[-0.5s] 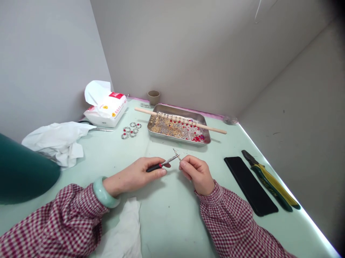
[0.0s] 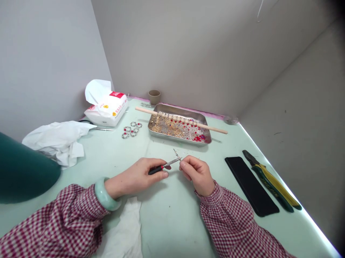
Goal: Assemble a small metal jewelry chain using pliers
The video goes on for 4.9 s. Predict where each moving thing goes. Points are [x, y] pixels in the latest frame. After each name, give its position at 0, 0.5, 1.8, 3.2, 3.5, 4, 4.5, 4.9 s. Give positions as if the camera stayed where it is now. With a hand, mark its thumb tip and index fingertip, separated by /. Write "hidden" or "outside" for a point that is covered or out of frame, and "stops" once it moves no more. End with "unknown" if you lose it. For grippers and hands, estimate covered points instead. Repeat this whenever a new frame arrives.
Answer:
left hand: [169, 173]/[169, 174] [167, 166]/[170, 167] [167, 169]/[168, 170] [169, 171]/[171, 172] [169, 172]/[171, 172] [167, 177]/[170, 171] [167, 171]/[168, 170] [168, 171]/[169, 168]

